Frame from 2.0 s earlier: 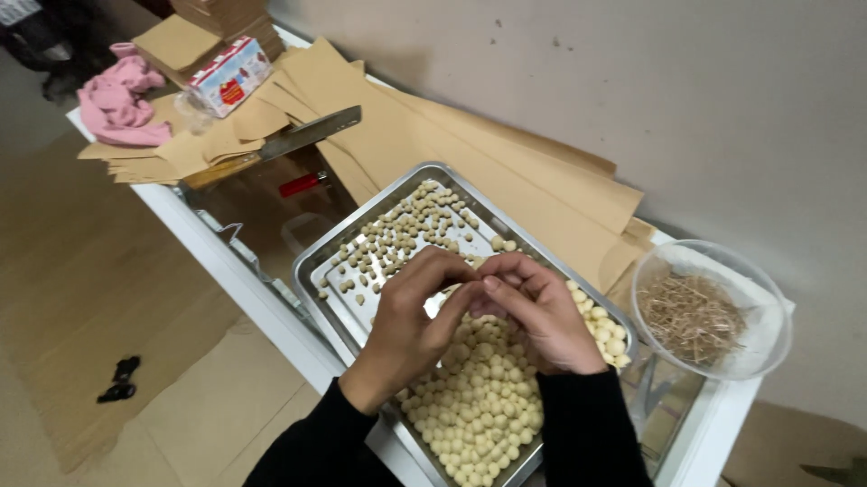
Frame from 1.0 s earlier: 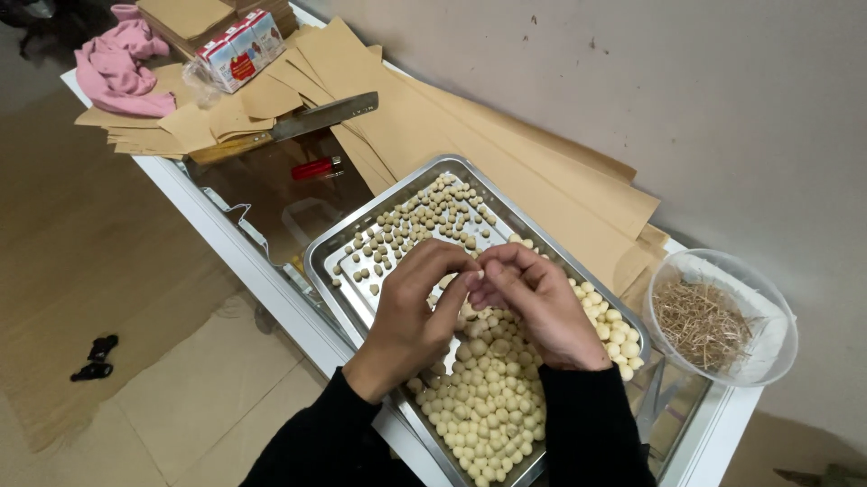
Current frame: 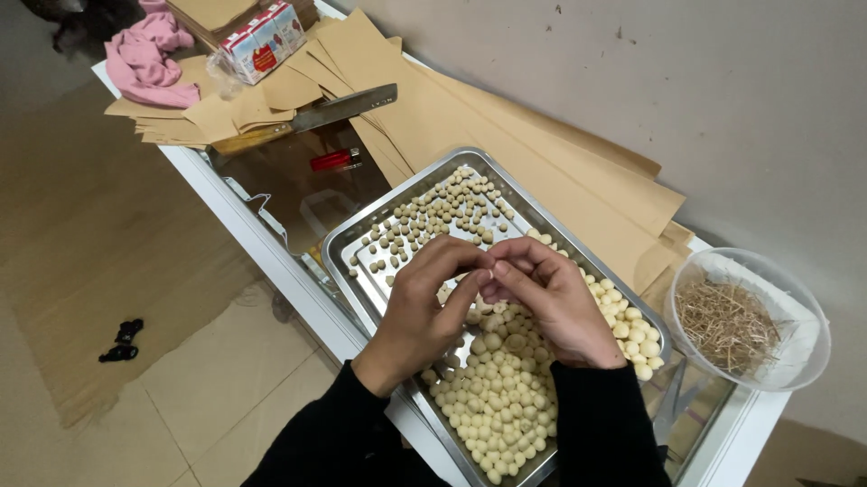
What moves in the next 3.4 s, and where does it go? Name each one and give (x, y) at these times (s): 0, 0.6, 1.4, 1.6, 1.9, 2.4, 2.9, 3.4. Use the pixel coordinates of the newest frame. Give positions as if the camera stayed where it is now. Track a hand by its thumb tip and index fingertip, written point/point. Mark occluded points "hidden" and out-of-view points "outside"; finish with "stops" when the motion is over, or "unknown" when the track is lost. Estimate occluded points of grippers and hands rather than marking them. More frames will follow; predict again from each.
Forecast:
small pale dough ball: (490, 272) (378, 225) hidden hidden hidden hidden hidden hidden
left hand: (488, 271)/(489, 264) (373, 229)/(372, 224) (394, 278)/(405, 264) (396, 307)/(407, 300) (414, 308)/(418, 303) (441, 307)/(432, 304) (455, 278)/(460, 260) (456, 274)/(461, 257)
right hand: (496, 266)/(485, 255) (541, 240)/(525, 238) (547, 235)/(531, 236) (540, 236)/(525, 238) (544, 235)/(530, 237) (543, 235)/(531, 234) (460, 276)/(454, 275) (481, 260)/(468, 260)

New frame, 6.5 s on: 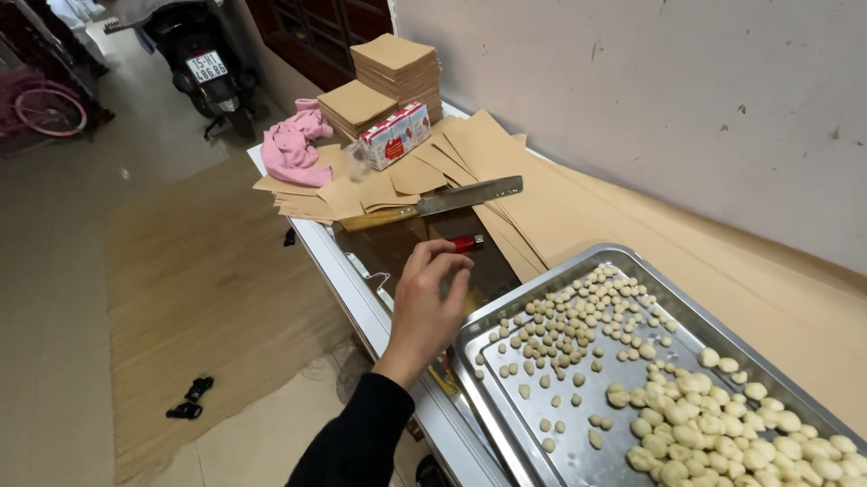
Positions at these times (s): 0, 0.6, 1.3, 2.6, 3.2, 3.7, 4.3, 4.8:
small pale dough ball: hidden hidden (595, 384) (612, 401) (613, 396) (618, 398) (624, 399) (626, 398)
left hand: (465, 274)/(469, 269) (508, 319)/(515, 311) (594, 387)/(595, 366) (612, 401)/(625, 392) (621, 413)/(622, 394) (629, 412)/(626, 405) (633, 416)/(629, 390) (628, 410)/(628, 400)

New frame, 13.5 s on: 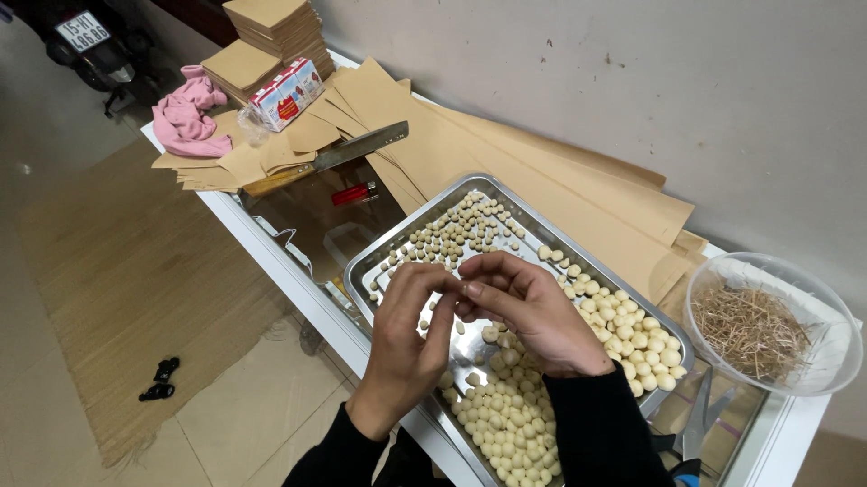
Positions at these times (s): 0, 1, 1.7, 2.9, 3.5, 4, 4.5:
small pale dough ball: (462, 288) (392, 274) hidden hidden hidden hidden hidden
left hand: (454, 294)/(458, 287) (397, 279)/(406, 292) (438, 328)/(443, 325) (457, 284)/(470, 273) (458, 288)/(465, 280) (455, 289)/(460, 287) (459, 293)/(461, 289)
right hand: (467, 290)/(459, 273) (513, 255)/(499, 251) (527, 242)/(513, 246) (471, 289)/(460, 273) (472, 283)/(464, 276) (466, 290)/(461, 279) (464, 289)/(460, 279)

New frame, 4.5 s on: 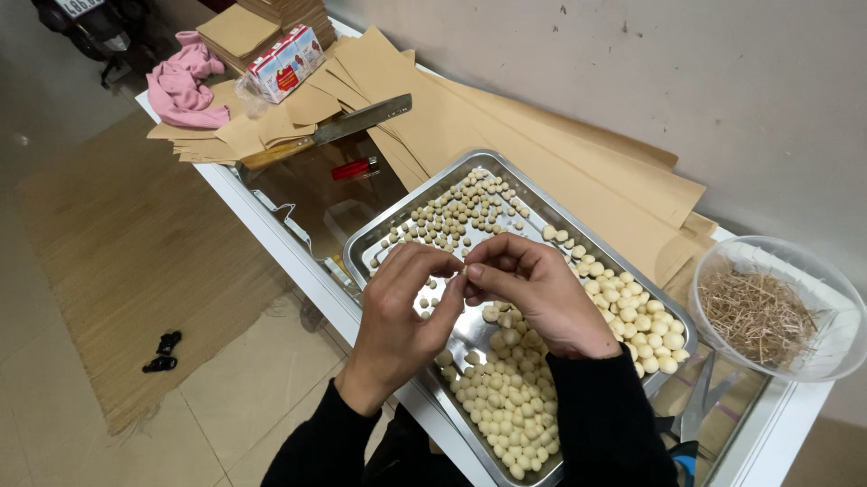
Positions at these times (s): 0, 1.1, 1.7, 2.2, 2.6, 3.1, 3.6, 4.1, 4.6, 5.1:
small pale dough ball: (463, 271) (460, 273) (459, 274) (460, 272) (462, 270) (456, 270) (479, 260) (484, 259) (497, 260) (470, 252)
left hand: (461, 273)/(463, 268) (454, 275)/(461, 272) (451, 274)/(457, 274) (455, 278)/(459, 277) (453, 275)/(449, 276) (454, 280)/(448, 283) (476, 270)/(475, 266) (473, 260)/(482, 267) (485, 260)/(492, 249) (449, 254)/(451, 257)
right hand: (467, 268)/(463, 259) (466, 269)/(458, 257) (463, 275)/(457, 257) (468, 271)/(460, 260) (470, 270)/(460, 256) (465, 271)/(458, 256) (486, 262)/(482, 242) (482, 265)/(483, 253) (502, 262)/(485, 255) (483, 256)/(465, 262)

